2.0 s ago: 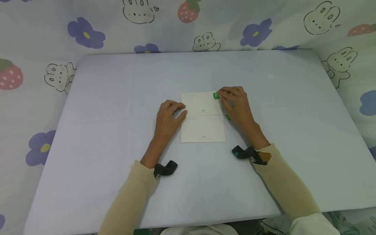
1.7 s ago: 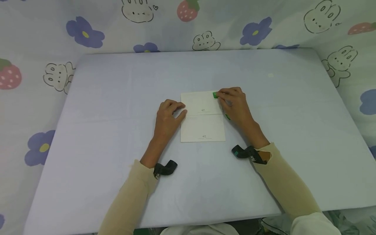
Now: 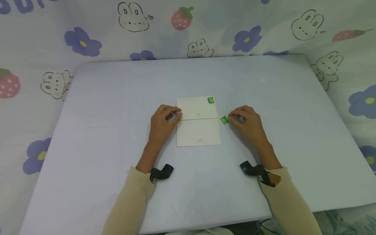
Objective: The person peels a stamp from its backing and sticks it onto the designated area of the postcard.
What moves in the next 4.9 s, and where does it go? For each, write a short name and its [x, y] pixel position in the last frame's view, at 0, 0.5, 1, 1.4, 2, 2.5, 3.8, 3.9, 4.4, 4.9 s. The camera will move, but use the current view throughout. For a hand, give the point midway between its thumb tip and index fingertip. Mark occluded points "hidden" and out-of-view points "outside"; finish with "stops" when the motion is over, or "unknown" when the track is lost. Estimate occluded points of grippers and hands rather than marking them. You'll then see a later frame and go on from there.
left hand: [174, 113] [175, 112] [177, 112] [178, 112] [183, 115] [186, 118] [190, 121] stops

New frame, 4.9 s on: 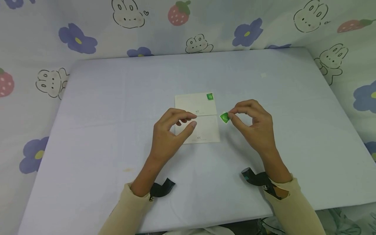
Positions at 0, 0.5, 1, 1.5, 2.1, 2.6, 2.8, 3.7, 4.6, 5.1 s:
green postage stamp: [225, 117] [225, 118] [224, 119] [223, 121] [222, 122] [221, 123] [221, 124] [219, 125] [216, 127] [212, 130]
right hand: [225, 115] [226, 115] [225, 117] [224, 118] [222, 119] [221, 120] [221, 120] [219, 122] [215, 124] [212, 128]

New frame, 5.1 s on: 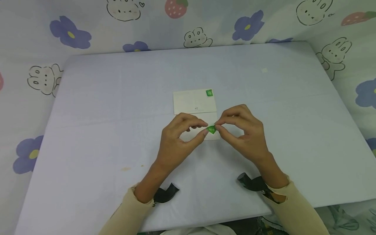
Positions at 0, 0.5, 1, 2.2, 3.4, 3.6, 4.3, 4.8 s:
green postage stamp: [211, 129] [207, 126] [209, 126] [211, 122] [206, 123] [206, 124] [207, 123] [206, 121]
right hand: [212, 127] [212, 124] [210, 126] [211, 123] [202, 126] [201, 127] [211, 119] [234, 103]

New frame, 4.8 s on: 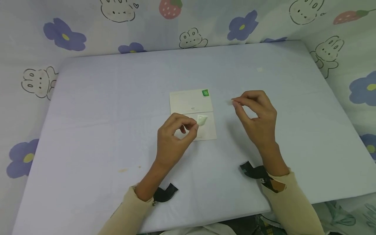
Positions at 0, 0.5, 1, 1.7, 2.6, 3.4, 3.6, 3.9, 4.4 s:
right hand: [229, 102] [232, 99] [233, 97] [213, 113] [205, 123] [205, 124] [204, 123] [202, 125] [201, 126]

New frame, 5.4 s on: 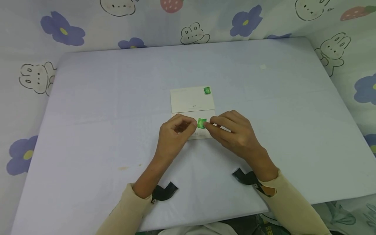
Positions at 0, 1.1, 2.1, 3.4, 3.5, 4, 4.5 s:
green postage stamp: [201, 123] [199, 122] [201, 122] [208, 115] stops
left hand: [191, 124] [188, 123] [190, 124] [183, 119] [183, 119] [181, 120] [178, 119]
right hand: [201, 126] [204, 121] [201, 124] [208, 117] stops

